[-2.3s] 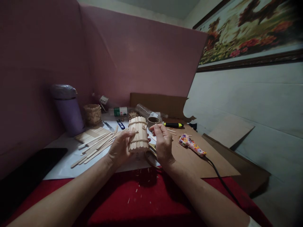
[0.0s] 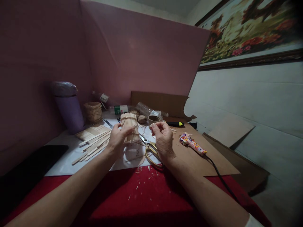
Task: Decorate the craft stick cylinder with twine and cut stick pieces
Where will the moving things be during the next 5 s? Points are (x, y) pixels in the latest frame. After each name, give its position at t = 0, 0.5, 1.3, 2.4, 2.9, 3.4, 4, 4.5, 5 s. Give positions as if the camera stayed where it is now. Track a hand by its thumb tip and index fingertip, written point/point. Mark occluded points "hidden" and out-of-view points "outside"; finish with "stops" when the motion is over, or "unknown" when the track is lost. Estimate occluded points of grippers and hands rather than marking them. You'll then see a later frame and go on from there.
craft stick cylinder with twine: (130, 127) (125, 125) (122, 123) (110, 118) (112, 117) (135, 126) stops
small cut stick piece: (151, 127) (149, 127) (138, 141) hidden hidden hidden hidden hidden hidden
small cut stick piece: hidden hidden hidden hidden (121, 145) (139, 117) (138, 120) (137, 120) (138, 123)
left hand: (136, 127)/(127, 123) (132, 128)/(121, 122) (125, 121)/(122, 121) (114, 114)/(111, 115) (117, 115)/(114, 116) (136, 123)/(138, 121) (137, 124)/(139, 121) (135, 124)/(136, 121) (139, 125)/(136, 122)
right hand: (153, 123)/(154, 126) (150, 125)/(152, 129) (140, 141)/(137, 142) (124, 150)/(123, 151) (127, 146)/(121, 147) (139, 116)/(140, 119) (140, 120)/(139, 122) (142, 119)/(138, 119) (141, 123)/(140, 124)

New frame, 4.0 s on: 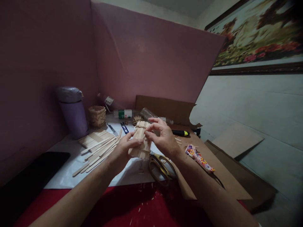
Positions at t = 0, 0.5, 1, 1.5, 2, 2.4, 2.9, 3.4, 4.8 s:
right hand: (146, 132)/(146, 135) (149, 132)/(145, 132) (147, 137)/(147, 138) (147, 133)/(148, 136) (147, 137)/(147, 139) (149, 137)/(148, 139) (149, 134)/(149, 131) (146, 136)/(153, 121) (149, 132)/(153, 122)

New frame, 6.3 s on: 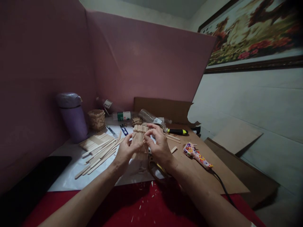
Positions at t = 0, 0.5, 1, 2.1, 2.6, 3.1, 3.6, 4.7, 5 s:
craft stick cylinder with twine: (140, 140) (124, 130) (129, 133) (133, 132) (143, 142) (146, 147) stops
floral hot glue gun: (196, 155) (196, 155) (196, 155) (200, 133) (179, 146) (173, 145) stops
small cut stick piece: (143, 137) (138, 152) hidden hidden hidden hidden hidden hidden hidden
left hand: (143, 142)/(140, 134) (126, 130)/(122, 129) (129, 132)/(131, 129) (133, 134)/(134, 129) (142, 144)/(146, 137) (146, 147)/(148, 140) stops
right hand: (146, 135)/(145, 138) (141, 150)/(139, 153) (176, 135)/(175, 140) (195, 144)/(201, 146) (175, 159)/(185, 172) (165, 158)/(180, 169) (163, 157)/(178, 169) (163, 155)/(182, 170) (164, 154)/(183, 171)

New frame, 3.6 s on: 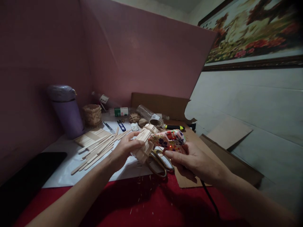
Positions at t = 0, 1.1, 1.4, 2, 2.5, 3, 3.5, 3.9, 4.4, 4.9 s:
craft stick cylinder with twine: (144, 143) (145, 143) (145, 143) (145, 143) (145, 142) (131, 127) (113, 123) (116, 124) (138, 136) (141, 140)
floral hot glue gun: (170, 140) (171, 139) (171, 138) (174, 135) (211, 121) (187, 147) (191, 151) stops
small cut stick piece: hidden hidden hidden hidden hidden hidden (134, 151) (133, 146) (147, 134) (149, 133)
left hand: (145, 142)/(146, 136) (145, 142)/(147, 135) (145, 142)/(147, 135) (145, 142)/(147, 136) (143, 140)/(146, 136) (131, 128)/(131, 125) (115, 121)/(111, 119) (118, 123)/(116, 121) (139, 136)/(139, 134) (142, 139)/(142, 136)
right hand: (162, 152)/(177, 163) (162, 150)/(180, 164) (163, 148)/(181, 164) (165, 146)/(179, 160) (199, 129)/(190, 132) (188, 149)/(187, 148) (139, 153)/(134, 153) (135, 146)/(132, 146) (148, 132)/(149, 135) (148, 131)/(151, 137)

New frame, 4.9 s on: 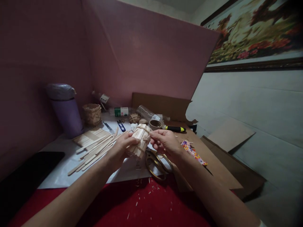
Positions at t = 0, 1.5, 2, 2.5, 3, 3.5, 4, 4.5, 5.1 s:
craft stick cylinder with twine: (140, 141) (142, 144) (141, 144) (141, 139) (140, 138) (140, 134) (140, 137) (139, 137) (141, 139)
small cut stick piece: (148, 134) (146, 136) (146, 135) (143, 137) (145, 136) (143, 133) hidden hidden hidden
left hand: (141, 140)/(142, 137) (143, 143)/(144, 138) (143, 143)/(144, 138) (140, 140)/(141, 134) (140, 139)/(139, 131) (139, 136)/(140, 128) (140, 134)/(134, 126) stops
right hand: (148, 132)/(151, 138) (145, 134)/(149, 138) (146, 134)/(150, 137) (148, 147)/(142, 138) (151, 143)/(145, 137) (137, 144)/(140, 134) (137, 147)/(139, 135) (136, 148)/(139, 135) (140, 142)/(141, 136)

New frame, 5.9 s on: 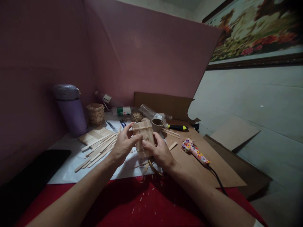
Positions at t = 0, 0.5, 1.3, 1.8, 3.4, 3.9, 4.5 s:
craft stick cylinder with twine: (143, 138) (144, 138) (143, 137) (142, 138) (142, 134) (136, 131) (136, 130)
small cut stick piece: hidden hidden hidden hidden (144, 132) (139, 128) (139, 127)
left hand: (143, 133)/(137, 123) (143, 133)/(138, 123) (143, 133)/(138, 124) (144, 134)/(139, 125) (145, 137)/(144, 131) (139, 133)/(138, 126) (139, 132)/(139, 125)
right hand: (142, 141)/(144, 135) (144, 139)/(143, 134) (144, 138)/(141, 134) (144, 139)/(141, 136) (149, 132)/(144, 132) unknown

